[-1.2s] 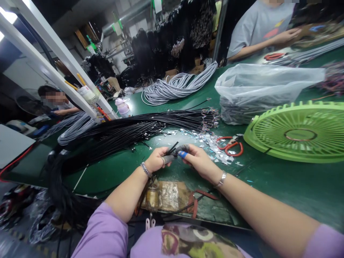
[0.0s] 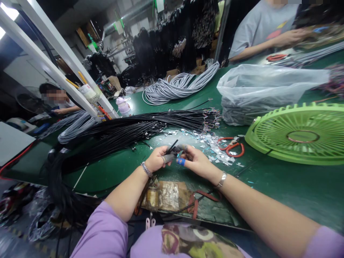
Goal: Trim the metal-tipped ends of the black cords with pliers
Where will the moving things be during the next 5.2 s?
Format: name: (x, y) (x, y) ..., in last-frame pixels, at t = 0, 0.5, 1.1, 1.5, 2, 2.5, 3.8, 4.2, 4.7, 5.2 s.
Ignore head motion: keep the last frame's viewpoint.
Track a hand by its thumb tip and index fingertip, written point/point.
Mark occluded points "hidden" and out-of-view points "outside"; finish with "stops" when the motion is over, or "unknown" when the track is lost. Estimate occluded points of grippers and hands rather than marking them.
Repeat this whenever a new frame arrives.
right hand: (174, 161)/(174, 153) (180, 158)/(177, 153) (183, 154)/(179, 151) (182, 154)/(185, 158) (179, 153)/(183, 154) (180, 161)/(185, 164) (180, 152)/(181, 154) (178, 154)/(179, 156) (179, 149)/(182, 156) (179, 149)/(185, 154)

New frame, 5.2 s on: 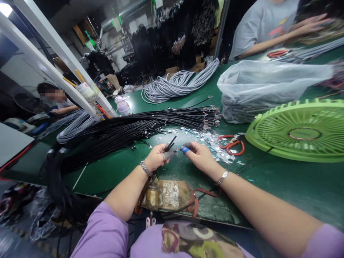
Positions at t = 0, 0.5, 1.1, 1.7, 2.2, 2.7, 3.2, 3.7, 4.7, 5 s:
right hand: (179, 148)/(185, 153) (179, 151)/(182, 154) (182, 145)/(187, 150) (181, 146)/(187, 149) (179, 146)/(181, 153) (175, 157)/(178, 152) (176, 149)/(180, 154) (176, 152)/(178, 154) (178, 147)/(181, 153) (178, 148)/(180, 155)

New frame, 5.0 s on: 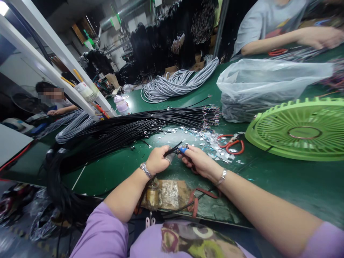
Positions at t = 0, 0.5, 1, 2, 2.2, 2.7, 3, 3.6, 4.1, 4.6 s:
small bunch of black cords: (171, 150) (170, 150) (169, 145) (171, 151) (169, 148) (169, 145) (170, 147) (168, 147) (172, 151) (167, 143)
left hand: (174, 155)/(173, 157) (175, 154)/(173, 155) (178, 152)/(171, 153) (175, 154)/(172, 157) (174, 152)/(170, 154) (178, 151)/(172, 153) (179, 152)/(172, 154) (174, 152)/(171, 153) (176, 154)/(170, 157) (177, 147)/(171, 152)
right hand: (177, 148)/(179, 154) (176, 150)/(179, 154) (176, 154)/(177, 145) (176, 154)/(180, 149) (177, 161)/(177, 154) (181, 155)/(175, 146) (177, 151)/(180, 144) (179, 159)/(179, 151) (179, 154)/(181, 149) (184, 154)/(175, 143)

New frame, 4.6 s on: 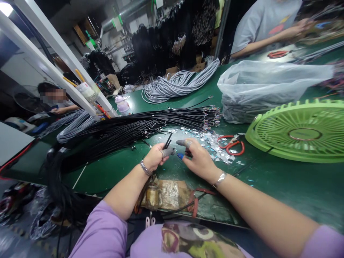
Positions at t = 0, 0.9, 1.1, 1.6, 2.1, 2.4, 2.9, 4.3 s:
small bunch of black cords: (167, 143) (177, 155) (170, 152) (168, 149) (178, 164) (168, 153) outside (136, 232)
pink clothespin: (150, 221) (150, 221) (150, 221) (150, 221) (150, 221) (150, 221) (150, 221) (153, 228)
left hand: (177, 147)/(171, 152) (173, 157)/(172, 157) (177, 156)/(171, 159) (177, 154)/(173, 157) (183, 175)/(174, 172) (178, 164)/(173, 163) outside/(59, 240) (144, 247)/(147, 237)
right hand: (185, 155)/(176, 144) (182, 153)/(187, 155) (180, 151)/(185, 155) (183, 156)/(176, 156) (185, 173)/(189, 172) (179, 158)/(182, 159) (178, 162)/(181, 165) (152, 223)/(159, 229)

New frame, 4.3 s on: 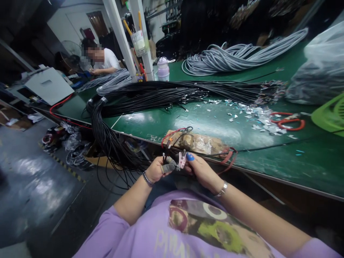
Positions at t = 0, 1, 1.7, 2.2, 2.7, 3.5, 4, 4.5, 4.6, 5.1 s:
small bunch of black cords: (166, 159) (167, 162) (146, 170) (150, 171) (150, 168) (129, 153) (122, 145) (163, 106) (176, 103) (205, 111)
small cutting pliers: hidden (192, 168) (253, 183) hidden hidden (207, 116) (222, 115) (234, 114) (232, 107) (235, 102)
left hand: (175, 166)/(172, 167) (178, 170)/(173, 172) (153, 176)/(157, 179) (157, 177)/(160, 182) (158, 172)/(160, 174) (137, 150)/(145, 153) (124, 145)/(138, 146) (165, 105)/(174, 117) (183, 99)/(185, 113) (216, 110)/(204, 122)
right hand: (186, 152)/(185, 164) (188, 154)/(184, 169) (250, 167)/(229, 176) unknown

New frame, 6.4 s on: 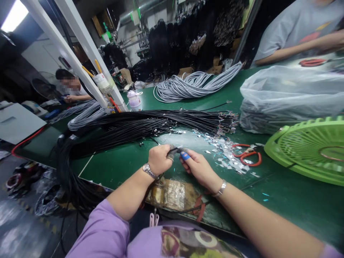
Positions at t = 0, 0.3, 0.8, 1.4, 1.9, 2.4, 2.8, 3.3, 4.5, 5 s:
small bunch of black cords: (172, 151) (173, 151) (171, 149) (169, 146) (171, 146) (171, 148) (171, 150) (173, 154) (177, 152) (164, 141)
left hand: (173, 151)/(172, 152) (171, 154)/(172, 151) (174, 150)/(171, 154) (180, 147)/(174, 154) (183, 150)/(176, 156) (182, 153)/(174, 156) (177, 153)/(173, 157) (182, 162)/(175, 162) (175, 157)/(174, 155) (175, 143)/(171, 149)
right hand: (179, 151)/(181, 160) (178, 152)/(181, 160) (179, 152)/(184, 161) (181, 154)/(179, 160) (183, 152)/(181, 146) (181, 152)/(186, 154) (186, 155)/(185, 150) (182, 159)/(185, 162) (183, 155)/(185, 157) (184, 152)/(182, 148)

